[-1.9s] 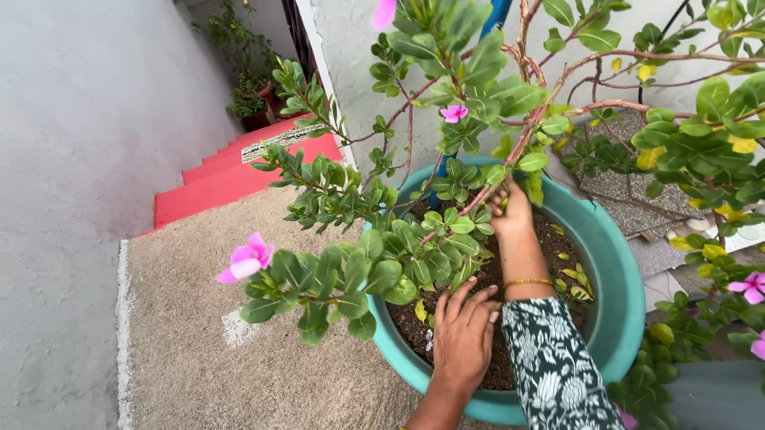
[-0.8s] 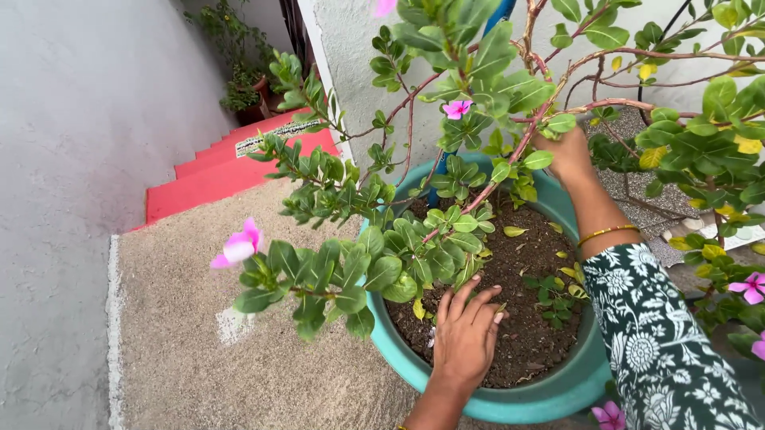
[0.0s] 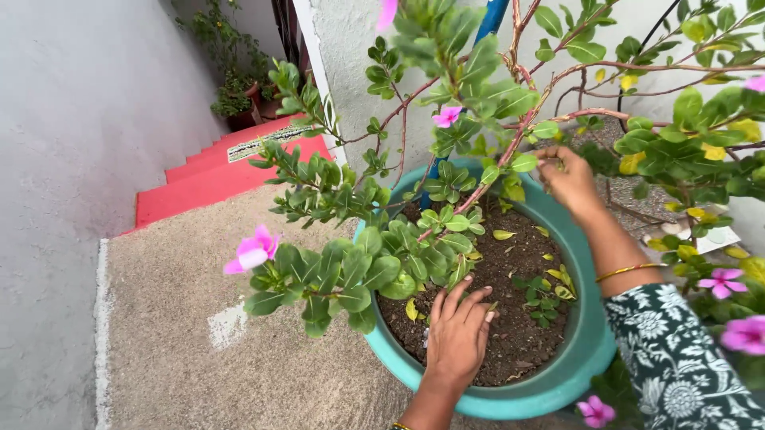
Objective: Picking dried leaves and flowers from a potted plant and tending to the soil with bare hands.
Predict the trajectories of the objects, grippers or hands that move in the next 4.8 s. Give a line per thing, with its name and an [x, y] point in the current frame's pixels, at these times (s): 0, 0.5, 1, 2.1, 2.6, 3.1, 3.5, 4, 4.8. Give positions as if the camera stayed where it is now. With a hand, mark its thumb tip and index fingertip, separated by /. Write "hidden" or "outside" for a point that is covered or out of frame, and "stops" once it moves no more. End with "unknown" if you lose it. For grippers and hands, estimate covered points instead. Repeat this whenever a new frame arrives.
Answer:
left hand: [489, 316]/[491, 310] [490, 316]/[490, 311] [490, 315]/[492, 312] [496, 322]/[491, 318] [616, 317]/[615, 310] [496, 195]/[483, 179] [479, 193]/[477, 193] [507, 192]/[508, 203] [529, 152]/[523, 151]
right hand: [539, 164]/[533, 161] [510, 174]/[514, 150] [508, 179]/[509, 157] [539, 239]/[541, 262] [531, 245]/[519, 265] [536, 199]/[535, 191] [513, 214]/[512, 207] [515, 220]/[518, 208] [516, 223]/[518, 215]

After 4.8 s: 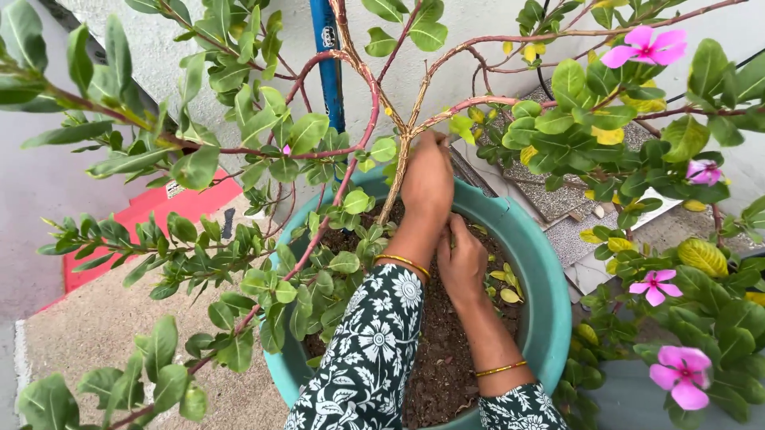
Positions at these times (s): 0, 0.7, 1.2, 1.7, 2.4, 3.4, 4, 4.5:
small yellow-green leaf: [436, 244] [436, 244] [436, 244] [436, 244] [436, 244] [436, 244] [436, 261] [435, 277]
left hand: [441, 141]/[437, 140] [455, 300]/[453, 301] [429, 361]/[431, 355] [424, 362]/[425, 359] [430, 359]/[422, 384] [443, 380]/[430, 396] [443, 392]/[429, 400] [445, 375]/[439, 387]
right hand: [443, 226]/[445, 215] [435, 243]/[425, 222] [448, 230]/[447, 222] [414, 132]/[409, 96] [571, 284]/[553, 319] [451, 254]/[455, 235] [448, 240]/[456, 240] [418, 267]/[431, 273]

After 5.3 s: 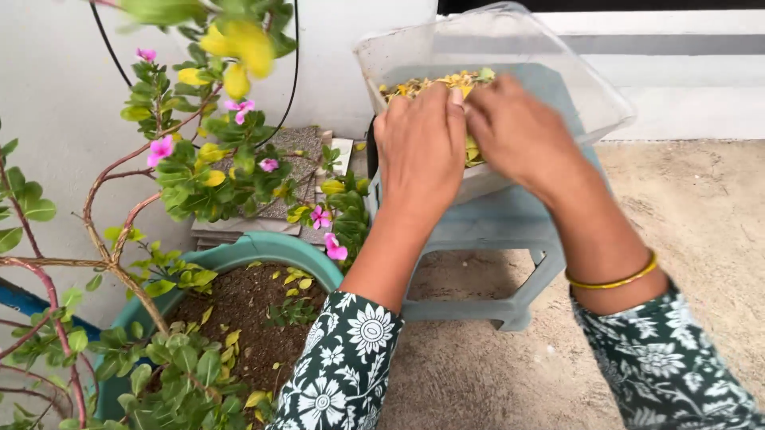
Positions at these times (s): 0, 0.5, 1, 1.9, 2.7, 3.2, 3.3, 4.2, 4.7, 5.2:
clear plastic container: [493, 105] [493, 105] [481, 103] [301, 325] [286, 345] stops
left hand: [457, 100]/[450, 103] [446, 133]/[438, 109] [333, 258]/[312, 236] [202, 342]/[195, 323] [322, 312]/[281, 287] [328, 304]/[288, 278] [331, 293]/[296, 269] [336, 216]/[330, 214] [271, 213]/[264, 203] [247, 179]/[226, 173]
right hand: [471, 103]/[476, 93] [468, 112]/[468, 114] [450, 207]/[457, 170] [328, 425]/[311, 424] [328, 304]/[318, 287] [368, 169]/[349, 167] [368, 185]/[343, 179] [313, 138]/[316, 144] [282, 135]/[250, 121] [237, 153]/[224, 137]

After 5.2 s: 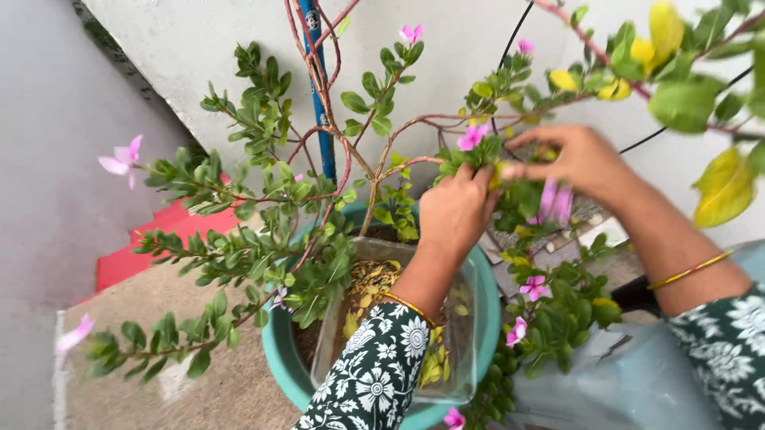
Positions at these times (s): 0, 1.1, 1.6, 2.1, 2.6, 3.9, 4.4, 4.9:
small yellow leaf: hidden hidden hidden hidden hidden [524, 259] [523, 255] [484, 235]
left hand: [496, 191]/[487, 174] [420, 210]/[437, 205] [450, 203]/[453, 203] [402, 272]/[404, 275] [438, 267]/[433, 262] [508, 227]/[511, 225] [527, 255]/[522, 248] [478, 230]/[484, 223]
right hand: [511, 167]/[513, 145] [535, 131]/[525, 145] [512, 158]/[513, 154] [448, 231]/[462, 230] [465, 227]/[491, 238] [541, 208]/[537, 213] [540, 229]/[552, 219] [538, 235]/[548, 250]

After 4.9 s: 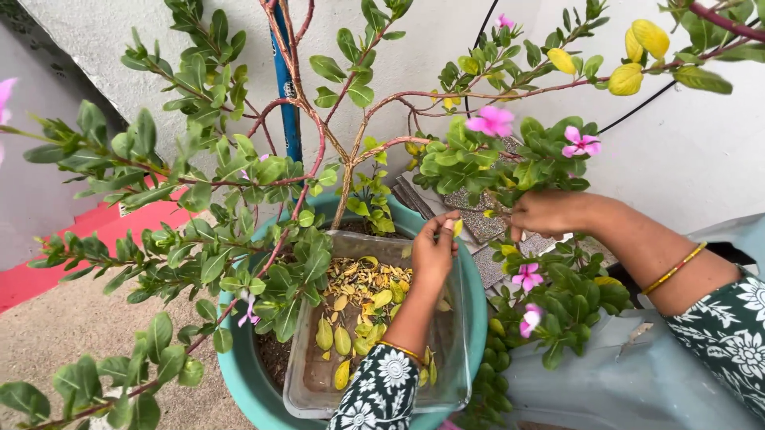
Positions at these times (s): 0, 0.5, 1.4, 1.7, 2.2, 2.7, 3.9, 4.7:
left hand: [450, 222]/[457, 214] [465, 228]/[466, 255] [452, 238]/[462, 245] [496, 267]/[505, 274] [505, 266]/[504, 258] [477, 250]/[485, 261] [536, 290]/[521, 276] [525, 264]/[509, 256]
right hand: [511, 225]/[521, 239] [517, 246]/[518, 237] [499, 211]/[511, 230] [544, 253]/[547, 248] [523, 274]/[532, 258] [516, 230]/[524, 215] [523, 224]/[525, 211] [532, 234]/[528, 231]

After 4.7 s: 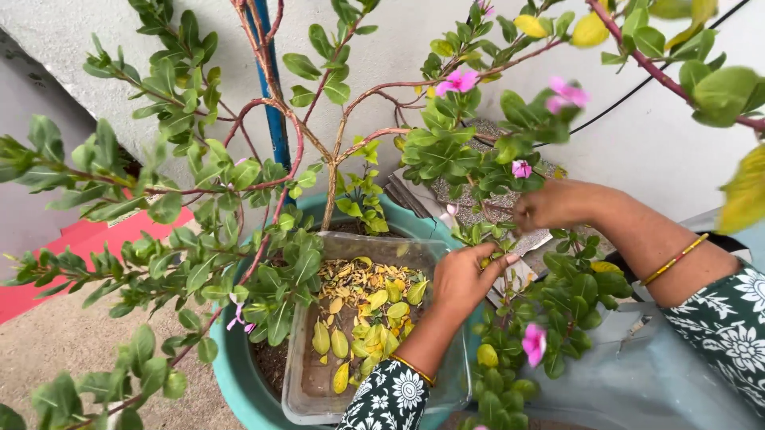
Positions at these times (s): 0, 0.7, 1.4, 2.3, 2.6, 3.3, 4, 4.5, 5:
large yellow leaf: [745, 191] [745, 191] [745, 191] [745, 191] [745, 191] hidden hidden hidden [615, 307]
oval yellow leaf: hidden hidden hidden hidden outside [664, 2] [463, 253] hidden hidden
left hand: [515, 260]/[498, 253] [514, 280]/[504, 263] [382, 285]/[385, 271] [452, 299]/[425, 251] [479, 260]/[467, 212] [688, 24]/[644, 50] [468, 258]/[484, 250] [473, 300]/[475, 316] [514, 352]/[487, 333]
right hand: [521, 229]/[517, 227] [530, 248]/[521, 248] [435, 238]/[436, 231] [519, 227]/[520, 227] outside/[664, 168] [752, 145]/[704, 182] [612, 248]/[630, 237] [614, 185]/[627, 189] [584, 274]/[584, 272]

